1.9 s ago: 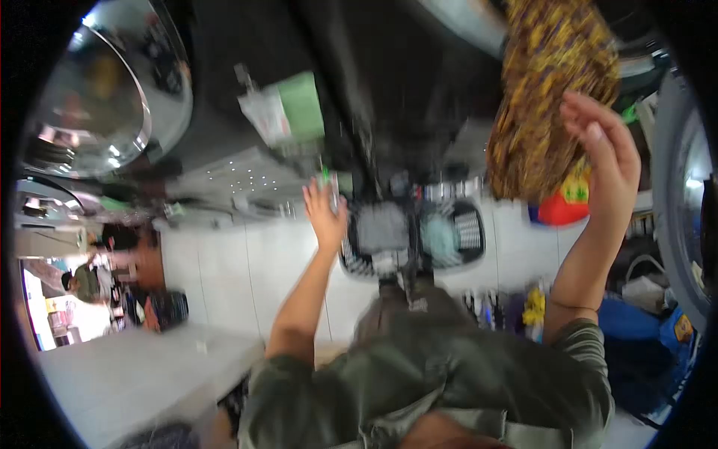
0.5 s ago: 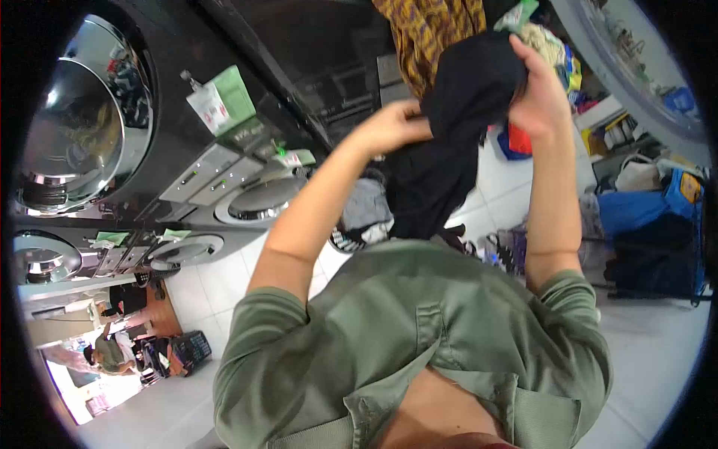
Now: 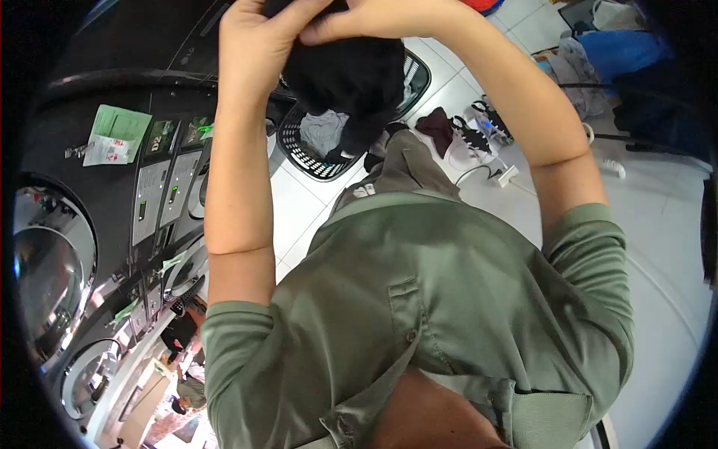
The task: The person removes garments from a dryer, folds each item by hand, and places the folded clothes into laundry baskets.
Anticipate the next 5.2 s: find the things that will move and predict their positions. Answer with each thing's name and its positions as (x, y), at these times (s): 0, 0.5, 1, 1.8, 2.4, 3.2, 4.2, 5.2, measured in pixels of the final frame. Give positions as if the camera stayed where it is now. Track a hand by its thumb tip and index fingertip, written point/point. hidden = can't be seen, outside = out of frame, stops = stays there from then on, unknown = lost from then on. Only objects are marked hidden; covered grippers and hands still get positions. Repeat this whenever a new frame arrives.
black shirt: (346, 73) (417, 42) (371, 76) (373, 154) (342, 165) (365, 161) (388, 180) (337, 107)
left hand: (324, 1)/outside (320, 99)/(308, 80) (316, 118)/(310, 110) (347, 256)/(342, 252) (315, 251)/(317, 242) (318, 253)/(315, 253) (340, 234)/(343, 232) (302, 157)/(307, 154)
right hand: (313, 4)/outside outside (476, 101)/(475, 87) (463, 143)/(463, 123) (433, 151)/(438, 141) (471, 151)/(473, 143) (441, 160)/(441, 161) (336, 163)/(338, 152)

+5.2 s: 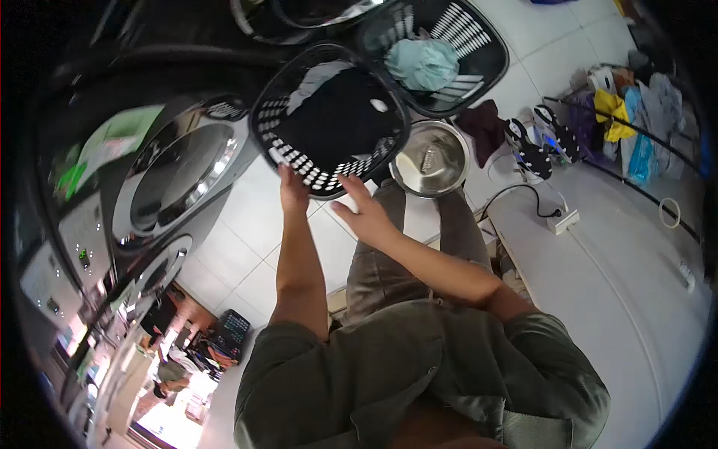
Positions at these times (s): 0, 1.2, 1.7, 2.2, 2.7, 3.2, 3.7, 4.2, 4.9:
maroon towel: (482, 128) (488, 227) (383, 191) (303, 139) (327, 119) stops
mint green shirt: (422, 63) (422, 63) (422, 63) (422, 63) (423, 59) (422, 61) (425, 68) (462, 287) (453, 354)
left hand: (282, 166)/(292, 157) (476, 188)/(479, 176) (362, 217)/(354, 199) (260, 189)/(262, 182) (317, 209)/(310, 198) (332, 212)/(324, 202) (384, 147)/(379, 126) outside outside
right hand: (341, 202)/(346, 176) (562, 223)/(558, 216) (425, 160)/(414, 167) (348, 129)/(344, 119) (397, 53)/(395, 50) (402, 59)/(397, 54) (445, 102)/(445, 92) (657, 301)/(680, 294) (657, 364)/(648, 347)

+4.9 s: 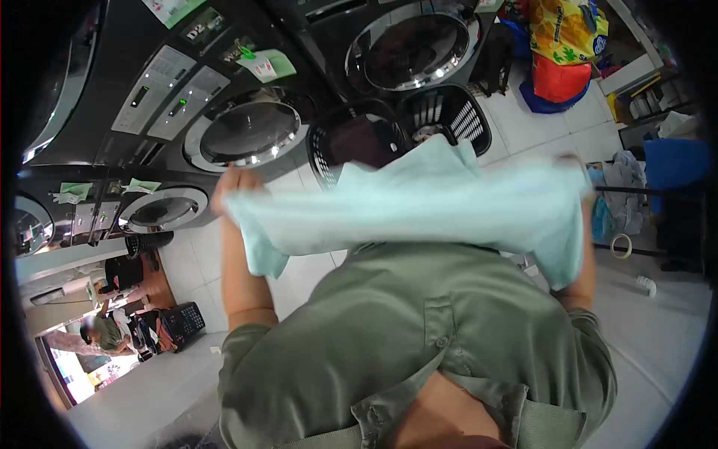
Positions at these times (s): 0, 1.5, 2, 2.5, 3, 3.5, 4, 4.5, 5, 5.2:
mint green shirt: (409, 208) (406, 198) (361, 149) stops
left hand: (246, 206)/(258, 204) (355, 184)/(373, 194) (307, 122)/(295, 118) unknown
right hand: (558, 187)/(539, 177) (424, 189)/(421, 192) (346, 182)/(350, 167) unknown

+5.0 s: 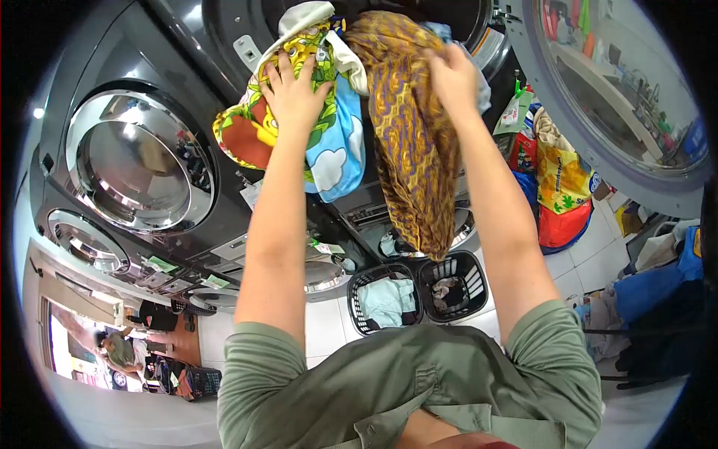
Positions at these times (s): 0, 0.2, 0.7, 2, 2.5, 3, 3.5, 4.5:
brown and yellow patterned cloth: (412, 129) (437, 144) (419, 173) (394, 231) stops
colorful cartoon print shorts: (297, 129) (298, 130) (270, 155) (405, 293) stops
white garment: (320, 28) (335, 44) (337, 91) (397, 269) stops
blue banana print shorts: (335, 28) (335, 28) (371, 55) (371, 133) (369, 291) stops
black garment: hidden hidden hidden (475, 230) (419, 260) (420, 276) (379, 274) (342, 315)
left hand: (331, 80)/(312, 55) (325, 85)/(311, 60) (346, 74)/(328, 52) (412, 173)/(375, 131) (420, 261)/(420, 242) (380, 268)/(409, 281) (351, 246)/(360, 242) (255, 316)/(257, 309)
right hand: (427, 61)/(444, 58) (497, 145)/(492, 137) (443, 319)/(455, 314) (474, 140)/(455, 139) (432, 218)/(419, 223) (414, 222)/(404, 236) (399, 281)/(421, 258) (418, 275)/(414, 269)

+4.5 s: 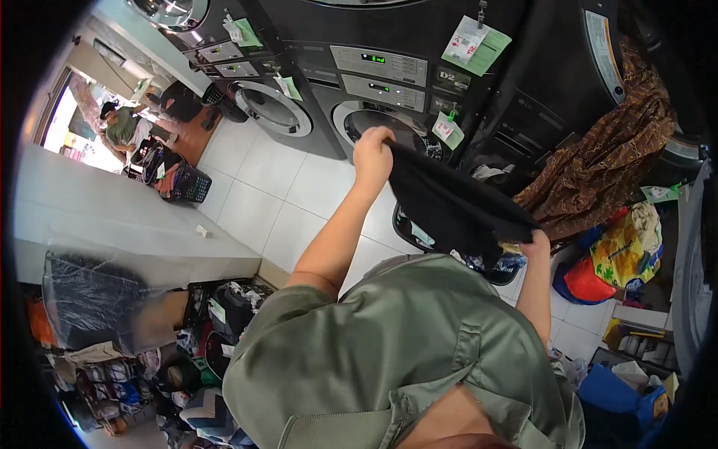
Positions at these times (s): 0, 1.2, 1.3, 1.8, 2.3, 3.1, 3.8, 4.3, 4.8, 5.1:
colorful cartoon print shorts: (480, 226) (480, 226) (480, 226) (480, 226) (480, 226) (501, 234) hidden hidden (486, 258) (486, 258)
white garment: (482, 200) (482, 200) (482, 200) (482, 200) (481, 203) (488, 252) hidden hidden (479, 242) (479, 242)
blue banana print shorts: (446, 197) (446, 197) (446, 197) (446, 197) (435, 196) (477, 271) (507, 265) (487, 232) (439, 270) (440, 266)
black garment: (454, 208) (457, 249) (451, 265) (455, 258) (394, 225) (443, 214) (452, 199) stops
left hand: (380, 143)/(391, 137) (397, 255)/(395, 255) (394, 280)/(384, 271) (447, 224)/(453, 243) (386, 228)/(384, 227) (427, 222)/(425, 214) (499, 249)/(505, 229) (493, 192)/(504, 182) (404, 269)/(416, 267) (426, 260)/(422, 259)
right hand: (529, 226)/(527, 218) (521, 280)/(517, 283) (505, 315)/(509, 312) (494, 250)/(481, 263) (451, 200)/(450, 188) (502, 272)/(510, 274) (547, 273)/(539, 267) (535, 272)/(552, 266) (439, 318)/(440, 311) (439, 295)/(442, 291)

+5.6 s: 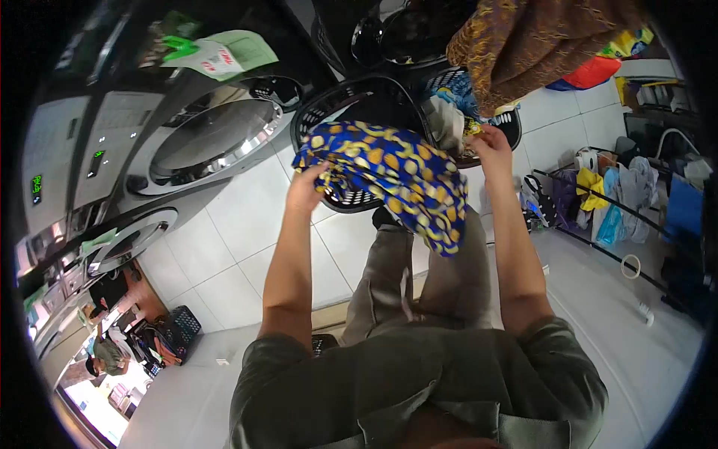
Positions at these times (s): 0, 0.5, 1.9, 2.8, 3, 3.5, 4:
colorful cartoon print shorts: (469, 129) (469, 129) (469, 129) (469, 129) (469, 129) (401, 158) (460, 166)
white garment: (447, 121) (441, 133) (421, 279) (418, 292) (413, 279) (383, 284) (241, 365)
blue banana print shorts: (387, 174) (356, 152) stops
left hand: (328, 168)/(328, 153) (441, 200)/(445, 167) (277, 314)/(307, 303) (355, 363)/(354, 326) (360, 321)/(358, 303) (357, 303)/(357, 281) (223, 383)/(222, 349)
right hand: (470, 140)/(479, 129) (458, 177)/(454, 176) (577, 277)/(544, 268) (479, 329)/(475, 305) (472, 313)/(469, 300) (395, 209)/(410, 183) (542, 169)/(536, 165)

